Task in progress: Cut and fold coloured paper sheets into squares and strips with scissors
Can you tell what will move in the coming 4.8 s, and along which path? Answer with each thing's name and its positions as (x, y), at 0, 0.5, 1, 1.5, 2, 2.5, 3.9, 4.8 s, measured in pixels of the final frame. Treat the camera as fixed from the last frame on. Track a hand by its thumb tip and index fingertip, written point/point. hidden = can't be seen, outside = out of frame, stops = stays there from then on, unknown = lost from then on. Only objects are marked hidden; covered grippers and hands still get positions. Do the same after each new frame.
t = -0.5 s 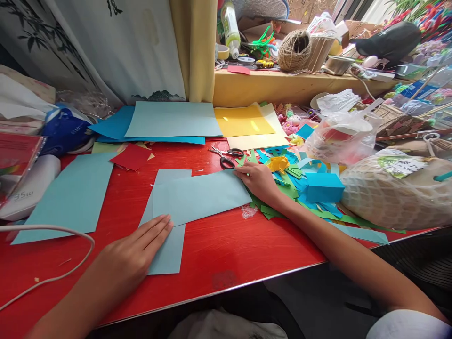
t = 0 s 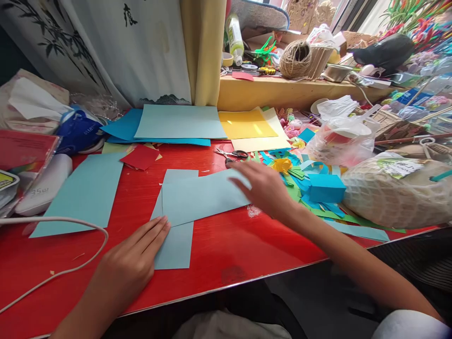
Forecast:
folded light blue paper with diagonal crease: (205, 196) (206, 195) (208, 197) (208, 196) (207, 187) (199, 166) (224, 221) (221, 222)
narrow light blue paper strip: (175, 235) (175, 235) (175, 235) (159, 211) (165, 222) stops
left hand: (143, 249)/(173, 224) (147, 250)/(173, 224) (146, 251)/(168, 224) (149, 235)/(152, 237) (194, 201)/(211, 195) (182, 159)/(186, 158) (197, 178)/(202, 182) (190, 172)/(191, 171)
right hand: (229, 179)/(225, 169) (203, 251)/(194, 219) (257, 224)/(246, 204) (259, 224)/(248, 204) (269, 219)/(264, 192) (244, 161)/(219, 186) (235, 180)/(228, 180) (233, 185)/(225, 186)

